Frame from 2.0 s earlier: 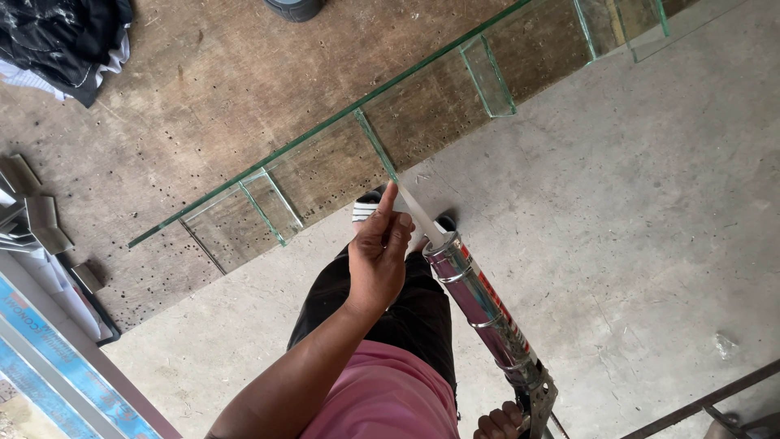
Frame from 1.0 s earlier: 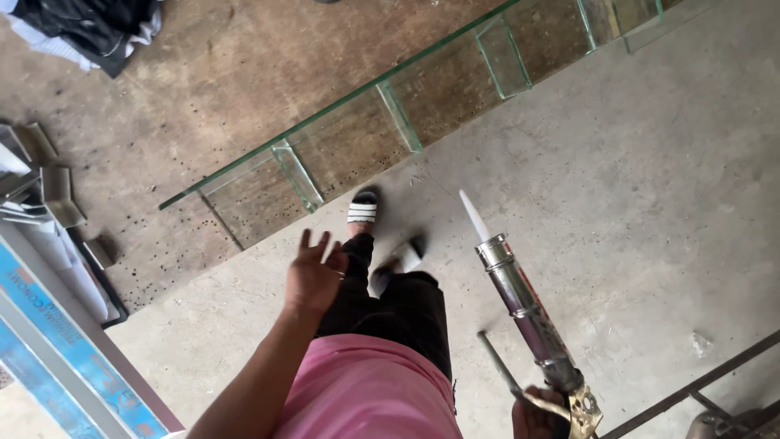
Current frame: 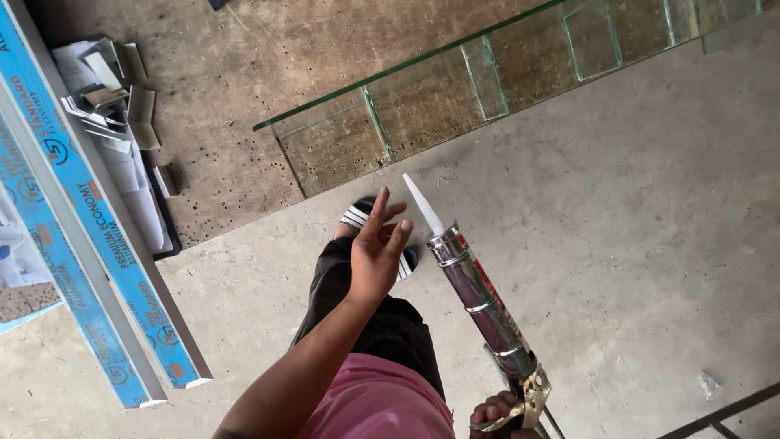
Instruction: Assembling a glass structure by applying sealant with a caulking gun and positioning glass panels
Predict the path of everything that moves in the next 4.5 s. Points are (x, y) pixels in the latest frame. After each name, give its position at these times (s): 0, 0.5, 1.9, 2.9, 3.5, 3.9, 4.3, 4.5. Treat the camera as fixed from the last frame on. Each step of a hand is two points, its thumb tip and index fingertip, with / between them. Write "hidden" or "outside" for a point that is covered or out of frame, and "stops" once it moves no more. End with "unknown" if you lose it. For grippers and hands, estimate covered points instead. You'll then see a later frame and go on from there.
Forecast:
metal caulking gun with sealant tube: (492, 320) (470, 318) (459, 317) (458, 316) (460, 316) (460, 317) stops
left hand: (405, 227)/(383, 191) (404, 203)/(381, 175) (392, 188)/(383, 161) stops
right hand: (515, 434)/(513, 406) (491, 426)/(488, 401) (482, 419)/(477, 395) (483, 423)/(479, 399) (484, 424)/(480, 397) (486, 425)/(480, 400) (486, 429)/(482, 401) (490, 436)/(485, 410)

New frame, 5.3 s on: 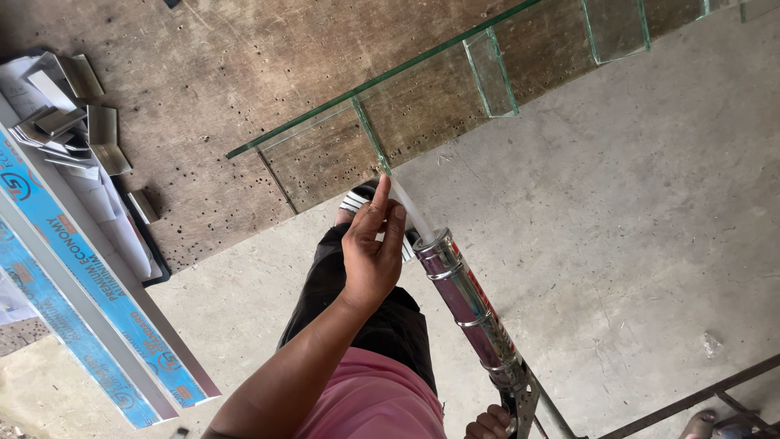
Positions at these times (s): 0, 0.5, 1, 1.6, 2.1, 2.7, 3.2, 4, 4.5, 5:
metal caulking gun with sealant tube: (479, 324) (481, 325) (483, 327) (601, 335) (614, 300) (622, 273) (585, 143) outside outside outside
left hand: (397, 213)/(384, 179) (402, 213)/(385, 178) (398, 216)/(386, 180) (268, 250)/(254, 245) (342, 186)/(322, 188) (387, 149)/(345, 142) (257, 259)/(249, 251) (278, 354)/(271, 338) (304, 281)/(296, 267) (365, 161)/(351, 145)

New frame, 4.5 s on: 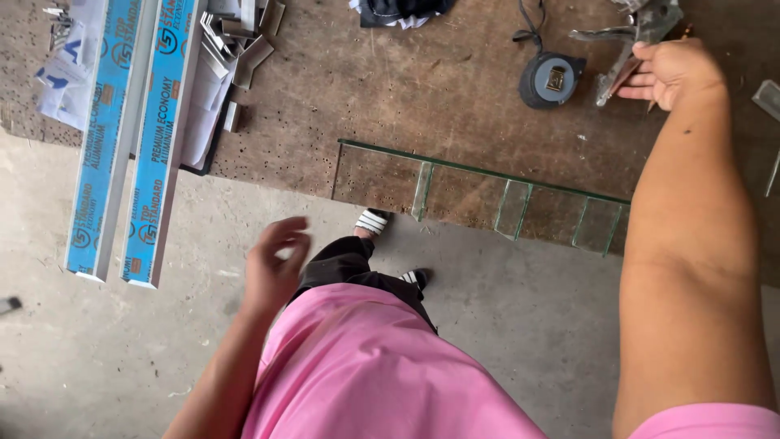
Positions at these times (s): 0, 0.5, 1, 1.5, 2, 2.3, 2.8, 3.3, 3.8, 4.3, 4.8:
metal caulking gun with sealant tube: (643, 22) (667, 15) stops
left hand: (307, 238)/(307, 225) (403, 190)/(401, 174) (414, 181)/(407, 174) (415, 184)/(408, 176) (431, 194)/(407, 179) (430, 192)/(407, 177) (428, 188)/(406, 175) (312, 175)/(301, 159) (250, 190)/(247, 175) (204, 147)/(225, 167) outside
right hand: (635, 45)/(632, 50) (447, 197)/(452, 189) (427, 187)/(430, 183) (424, 187)/(426, 185) (435, 183)/(431, 186) (435, 183)/(430, 186) (435, 183)/(431, 186) (442, 260)/(438, 263) (464, 315)/(465, 317) (550, 331)/(545, 331) outside

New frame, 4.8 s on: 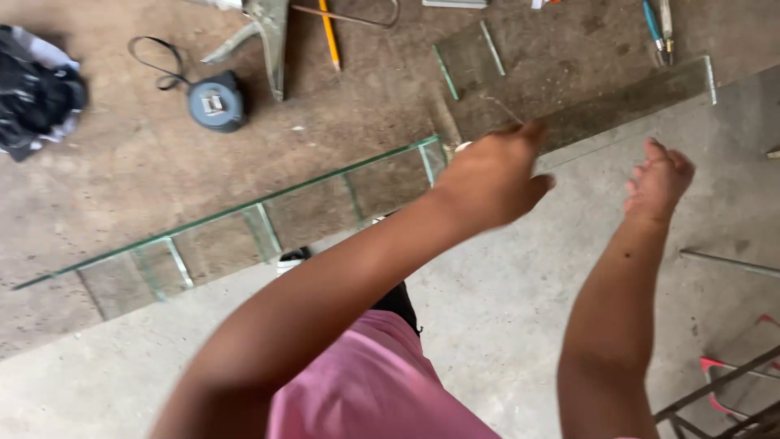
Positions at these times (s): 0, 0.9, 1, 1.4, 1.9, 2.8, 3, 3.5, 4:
long clear glass strip: (583, 124) (603, 124) (604, 127) (602, 134) (592, 135) (599, 136) (598, 137) (604, 126) (604, 130)
left hand: (543, 182)/(539, 140) (567, 160)/(560, 118) (568, 161)/(562, 118) (569, 161)/(560, 127) (579, 159)/(563, 130) (573, 152)/(570, 132) (572, 144)/(571, 130) stops
right hand: (643, 147)/(660, 153) (641, 163)/(599, 139) (637, 167)/(598, 139) (628, 170)/(602, 142) (637, 163)/(608, 139) (627, 173)/(606, 145) (623, 174)/(602, 148) (634, 166)/(602, 141) (648, 164)/(611, 137)

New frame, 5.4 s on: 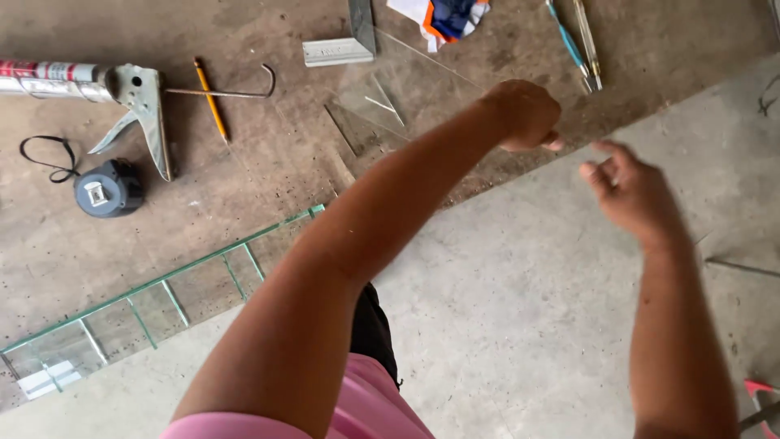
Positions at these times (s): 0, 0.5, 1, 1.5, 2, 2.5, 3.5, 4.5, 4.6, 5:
metal caulking gun with sealant tube: (91, 83) (91, 83) (91, 83) (91, 83) (91, 83) (91, 83) (91, 83) (347, 177) (431, 364) outside
long clear glass strip: (500, 122) (483, 112) (472, 103) (467, 107) (469, 106) (471, 105) (476, 111) (464, 234) stops
right hand: (587, 165)/(599, 144) (519, 159)/(535, 164) (500, 128)/(513, 140) (499, 138)/(513, 144) (494, 139)/(527, 136) (498, 133)/(527, 145) (529, 179)/(536, 182) (388, 395)/(456, 347) outside/(436, 350) outside

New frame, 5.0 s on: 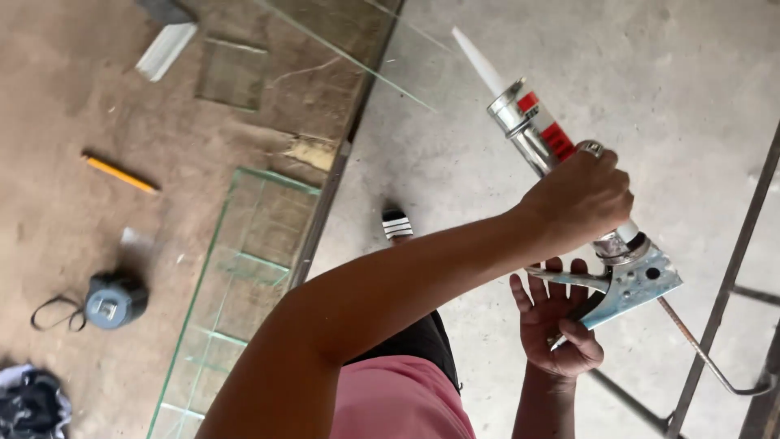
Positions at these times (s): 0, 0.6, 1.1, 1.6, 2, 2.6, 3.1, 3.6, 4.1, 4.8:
metal caulking gun with sealant tube: (579, 189) (566, 190) (568, 179) (564, 176) (566, 177) (569, 175) (569, 178) (566, 184) (557, 199) (543, 219)
long clear glass strip: (360, 30) (375, 34) (372, 29) (375, 30) (372, 31) (372, 31) (372, 30) (374, 29) (361, 39) (358, 46)
left hand: (596, 200)/(592, 205) (418, 88)/(446, 56) (416, 86)/(455, 59) (418, 81)/(458, 58) (421, 80)/(455, 59) (424, 79)/(456, 60) (419, 85)/(451, 66) (414, 90)/(448, 72) (406, 103)/(439, 88) (400, 118)/(430, 107)
right hand: (566, 324)/(578, 262) (555, 289)/(562, 252) (555, 278)/(562, 240) (552, 277)/(559, 237) (554, 277)/(560, 238) (560, 275)/(565, 236) (562, 278)/(566, 240) (559, 286)/(562, 248) (554, 301)/(556, 261) (544, 321)/(543, 284)

